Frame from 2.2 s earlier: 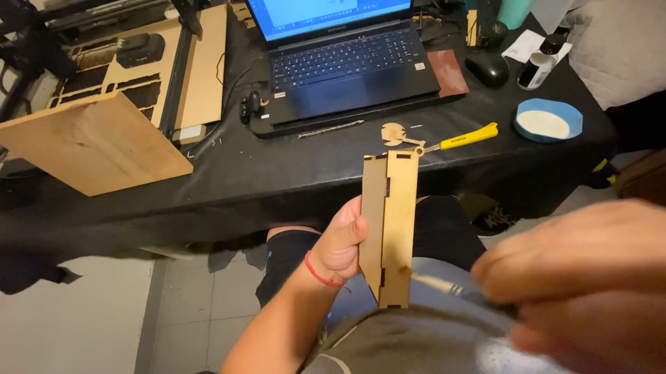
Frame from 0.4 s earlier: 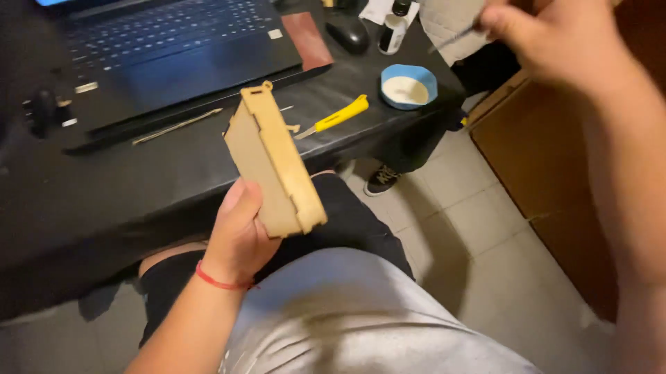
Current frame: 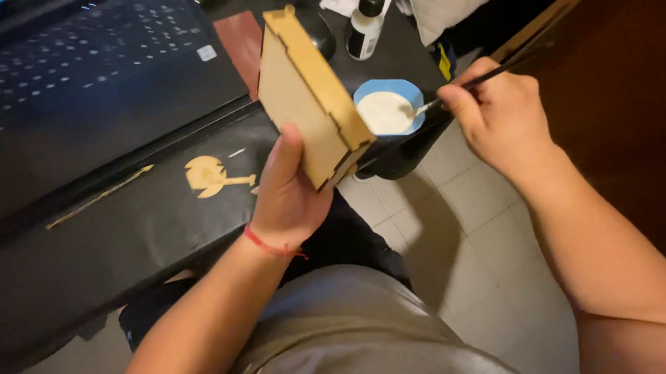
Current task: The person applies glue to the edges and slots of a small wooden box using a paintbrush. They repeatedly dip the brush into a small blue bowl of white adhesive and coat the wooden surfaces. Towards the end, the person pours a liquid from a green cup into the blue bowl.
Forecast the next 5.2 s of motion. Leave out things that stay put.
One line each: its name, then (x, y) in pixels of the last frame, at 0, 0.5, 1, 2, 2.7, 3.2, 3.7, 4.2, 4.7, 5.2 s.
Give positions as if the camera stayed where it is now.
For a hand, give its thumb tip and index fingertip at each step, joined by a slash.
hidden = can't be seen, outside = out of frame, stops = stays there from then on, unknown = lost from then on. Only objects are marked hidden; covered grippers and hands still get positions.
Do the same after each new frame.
small wooden box: (310, 102) (340, 79) (343, 82) (334, 78) (333, 74) (313, 80) (301, 127) (341, 72) (333, 77) (320, 81)
black-handled paintbrush: (489, 75) (455, 76) (446, 76) (467, 93) (423, 84) (458, 70) (479, 88) (466, 98) (454, 116) (475, 112)
left hand: (287, 130)/(331, 102) (319, 94)/(345, 81) (321, 90)/(346, 76) (315, 91)/(331, 74) (311, 86)/(324, 71) (296, 105)/(316, 83) (276, 148)/(315, 129) (319, 88)/(345, 74) (313, 94)/(335, 75) (304, 106)/(331, 91)
right hand: (444, 86)/(455, 93) (427, 75)/(421, 86) (412, 90)/(401, 95) (426, 95)/(433, 97) (412, 77)/(420, 91) (475, 44)/(469, 65) (496, 65)/(489, 82) (432, 99)/(438, 108) (416, 113)/(421, 118) (498, 106)/(486, 110)

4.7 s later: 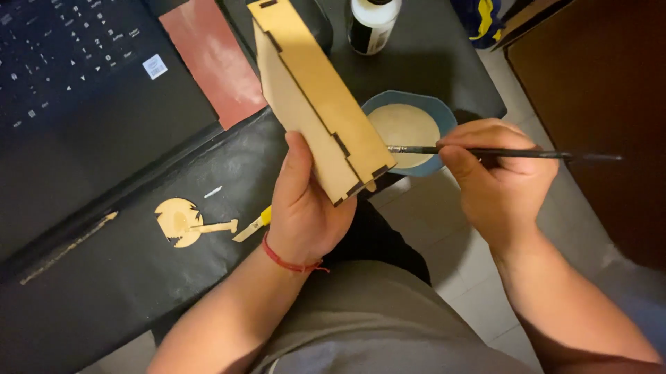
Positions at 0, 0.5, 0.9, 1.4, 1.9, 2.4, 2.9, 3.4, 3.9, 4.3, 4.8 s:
small wooden box: (321, 104) (299, 122) (287, 259) outside outside outside outside outside outside outside outside
black-handled paintbrush: (494, 153) (529, 163) outside outside hidden hidden hidden hidden outside outside outside
left hand: (293, 135)/(325, 97) (277, 165)/(318, 131) (242, 306)/(288, 229) outside outside outside outside outside outside outside outside
right hand: (440, 142)/(447, 151) (568, 165)/(547, 160) outside outside unknown

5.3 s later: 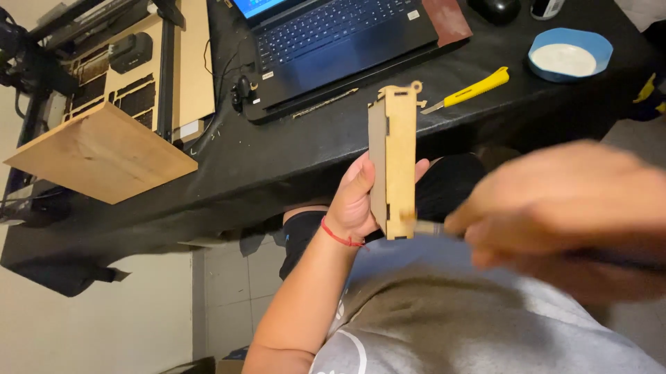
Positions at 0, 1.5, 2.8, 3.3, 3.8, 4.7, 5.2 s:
small wooden box: (393, 162) (386, 162) (386, 150) (386, 173) (396, 176) stops
black-handled paintbrush: (499, 241) (459, 191) (452, 223) (472, 217) (488, 203) (457, 227) (480, 181)
left hand: (368, 163)/(402, 142) (363, 169)/(394, 145) (362, 164)/(394, 145) (362, 178)/(397, 151) (371, 180)/(405, 153) stops
right hand: (497, 256)/(480, 248) (480, 214)/(451, 196) (477, 255)/(461, 222) (494, 283)/(470, 247) (505, 233)/(490, 212) (456, 209)/(471, 196) (529, 217)/(495, 228)

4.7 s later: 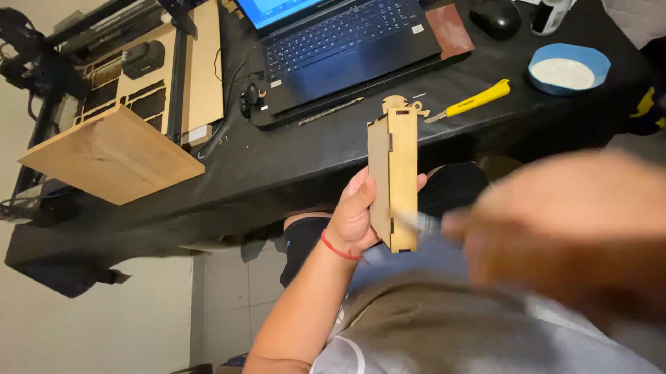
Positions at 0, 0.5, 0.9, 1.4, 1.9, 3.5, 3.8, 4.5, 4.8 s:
small wooden box: (394, 179) (395, 179) (367, 144) (346, 142) (326, 163) hidden (312, 134) stops
black-handled paintbrush: (458, 229) (480, 187) (500, 261) hidden hidden (477, 67) (455, 88) (390, 149) (390, 140)
small blue bowl: (568, 69) (568, 69) (568, 69) (568, 69) (568, 69) (314, 121) (297, 161) (332, 187) (340, 182)
left hand: (371, 181)/(403, 158) (372, 182)/(402, 156) (346, 158)/(371, 139) (338, 157)/(345, 138) (323, 176)/(324, 163) (338, 151)/(264, 91) (320, 196)/(240, 137) (333, 192)/(284, 168) (325, 185)/(303, 162)
right hand: (457, 212)/(471, 199) (527, 222)/(495, 232) (531, 284)/(501, 254) unknown

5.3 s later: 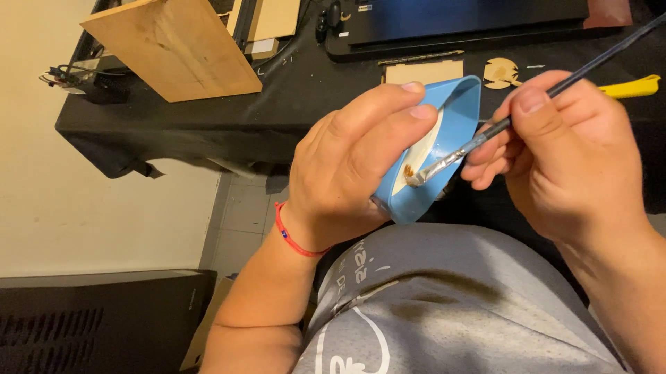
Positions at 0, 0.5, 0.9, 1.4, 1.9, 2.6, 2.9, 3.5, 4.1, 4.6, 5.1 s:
small wooden box: (424, 75) (424, 75) (424, 75) (424, 75) (424, 75) (424, 75) (424, 75) (424, 75) (424, 75) (424, 75) (461, 84)
black-handled paintbrush: (510, 122) (503, 137) (516, 134) (591, 124) (517, 162) (465, 137) (441, 98) (467, 166) (506, 126) (648, 140) outside
small blue bowl: (432, 149) (429, 137) (359, 112) (327, 113) (355, 151) (375, 165) (374, 170) (374, 172) (377, 137) (332, 84) (343, 78)
left hand: (418, 136)/(422, 114) (412, 135)/(407, 109) (384, 145)/(329, 83) (352, 136)/(302, 96) (380, 196)/(332, 116) (389, 216)/(349, 131) (389, 221)/(346, 140) (383, 232)/(342, 134) (387, 183)/(345, 100) (346, 107)/(304, 80) (426, 132)/(437, 56)
right hand: (521, 87)/(501, 114) (507, 121)/(484, 141) (539, 115)/(510, 127) (627, 118)/(599, 117) (538, 161)/(532, 155) (415, 153)/(423, 141) (427, 118)/(426, 119) (467, 158)/(459, 166) (536, 109)/(511, 122) outside/(655, 137) outside

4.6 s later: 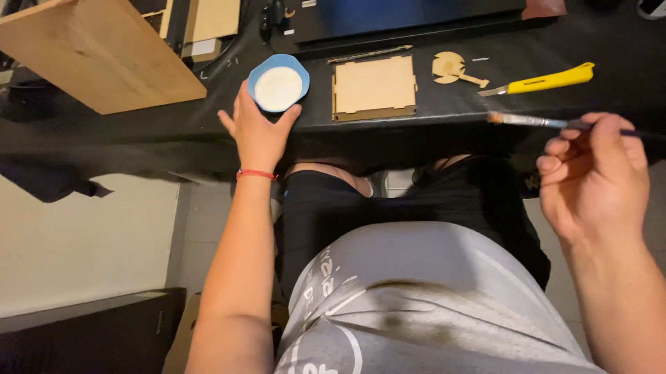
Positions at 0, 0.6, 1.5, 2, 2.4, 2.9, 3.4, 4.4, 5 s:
small wooden box: (374, 87) (396, 83) (459, 151) (452, 157) (450, 158) (430, 169) (437, 159) (424, 162) (473, 168)
black-handled paintbrush: (583, 126) (620, 155) (551, 192) (485, 229) (514, 178) (541, 129) (594, 129) (598, 157) (650, 133)
left hand: (297, 107)/(249, 81) (381, 129)/(384, 50) (391, 194)/(399, 93) (389, 188)/(386, 84) (387, 197)/(380, 116) (369, 153)/(416, 141) (373, 176)/(393, 140) (336, 155)/(374, 141) (351, 157)/(379, 145)
right hand: (605, 113)/(589, 122) (641, 142)/(616, 152) unknown

